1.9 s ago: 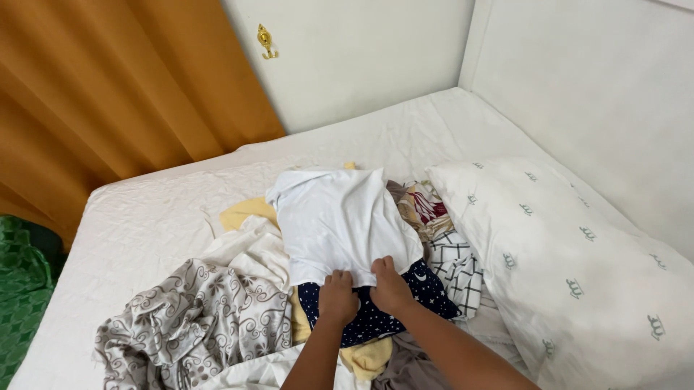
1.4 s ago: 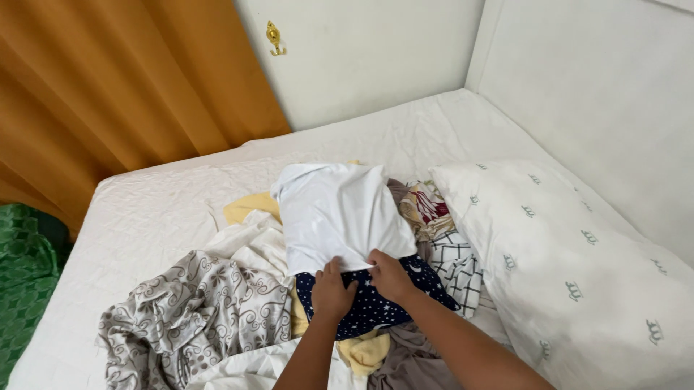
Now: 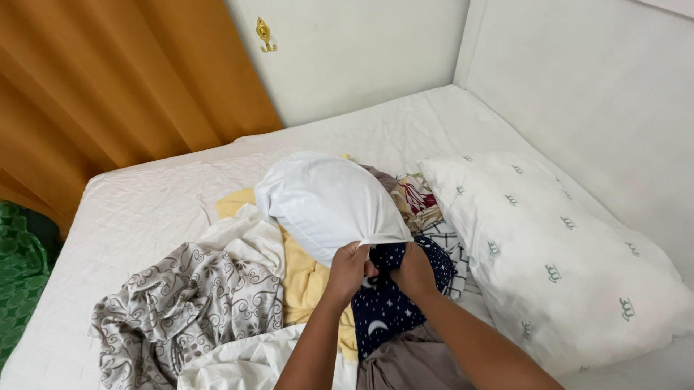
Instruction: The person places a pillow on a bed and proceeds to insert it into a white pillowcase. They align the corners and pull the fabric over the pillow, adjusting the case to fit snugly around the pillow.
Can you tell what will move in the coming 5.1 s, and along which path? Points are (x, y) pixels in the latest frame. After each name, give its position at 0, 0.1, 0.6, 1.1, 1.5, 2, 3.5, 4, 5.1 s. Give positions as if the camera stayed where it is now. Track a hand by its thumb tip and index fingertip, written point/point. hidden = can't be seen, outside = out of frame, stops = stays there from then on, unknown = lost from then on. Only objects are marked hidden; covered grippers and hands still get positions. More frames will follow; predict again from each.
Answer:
white pillowcase: (329, 204) (328, 204) (341, 227) (349, 223) (344, 221) (351, 215) (348, 209) (343, 204) (350, 216)
navy moon-and-star pillow: (388, 290) (389, 288) (396, 305) (382, 296) (391, 300) (420, 276) (402, 297) (393, 287) (408, 305)
left hand: (367, 244)/(375, 256) (365, 244)/(369, 253) (384, 258)/(380, 267) (325, 273)/(323, 269) (342, 267)/(343, 268) (373, 249)/(378, 251) (390, 234)/(395, 245) (359, 240)/(343, 223) (392, 257)/(390, 267)
right hand: (391, 273)/(403, 246) (393, 256)/(397, 240) (412, 237)/(411, 235) (413, 239)/(415, 238) (398, 245)/(416, 242) (377, 304)/(392, 248) (411, 246)/(413, 239) (393, 256)/(399, 237) (403, 283)/(396, 255)

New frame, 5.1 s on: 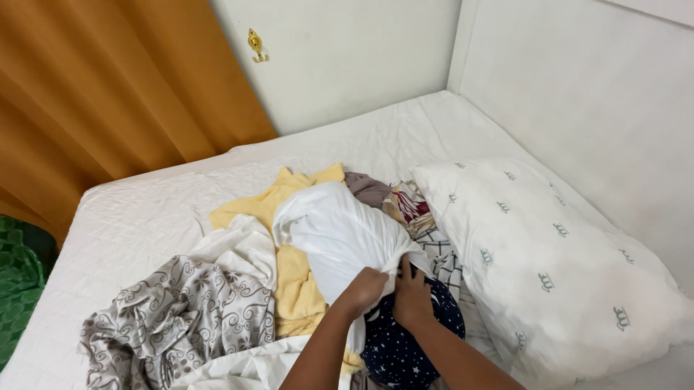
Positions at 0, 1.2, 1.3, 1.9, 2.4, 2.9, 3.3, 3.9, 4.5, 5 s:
white pillowcase: (342, 233) (295, 218) (298, 215) (323, 221) (345, 237) (345, 243) (373, 219) (362, 211) (348, 230) (348, 240)
navy moon-and-star pillow: (403, 325) (355, 322) (359, 319) (379, 322) (381, 333) (389, 338) (382, 313) (378, 322) (378, 337) (376, 332)
left hand: (386, 275)/(384, 285) (324, 243)/(322, 236) (336, 245)/(331, 238) (365, 250)/(361, 247) (295, 230)/(297, 242) (285, 238)/(295, 248) (325, 263)/(322, 274) (376, 250)/(368, 237) (400, 293)/(371, 249) (350, 296)/(341, 273)
right hand: (398, 302)/(390, 272) (361, 258)/(358, 244) (368, 257)/(365, 241) (394, 240)/(392, 230) (385, 254)/(398, 232) (408, 246)/(414, 233) (417, 230)/(419, 221) (393, 230)/(410, 215) (380, 240)/(382, 227) (357, 263)/(363, 248)

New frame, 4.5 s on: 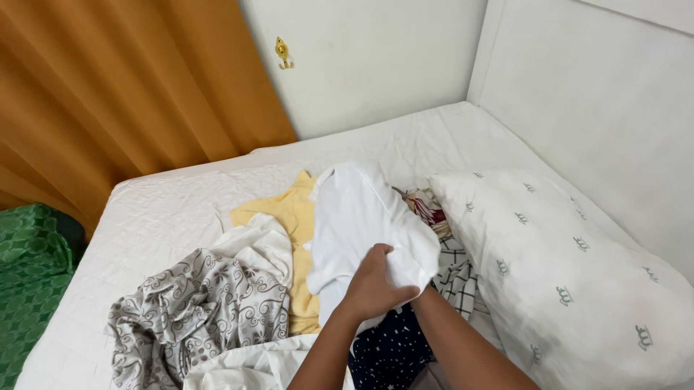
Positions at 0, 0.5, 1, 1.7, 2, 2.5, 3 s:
white pillowcase: (367, 227) (364, 240) (360, 226) (356, 240) (341, 244) (346, 236) (347, 224)
navy moon-and-star pillow: (390, 336) (389, 330) (378, 311) (353, 333) (355, 312) (354, 309) (368, 297)
left hand: (416, 291)/(388, 247) (363, 295)/(355, 271) (329, 264)/(330, 262) (290, 272)/(288, 268) (283, 275)/(284, 275) (281, 271)/(287, 276) (332, 260)/(287, 260)
right hand: (396, 240)/(398, 228) (372, 262)/(379, 248) (395, 251)/(400, 243) (334, 288)/(336, 274) (391, 272)/(386, 261) (408, 257)/(400, 251) (399, 212)/(397, 206)

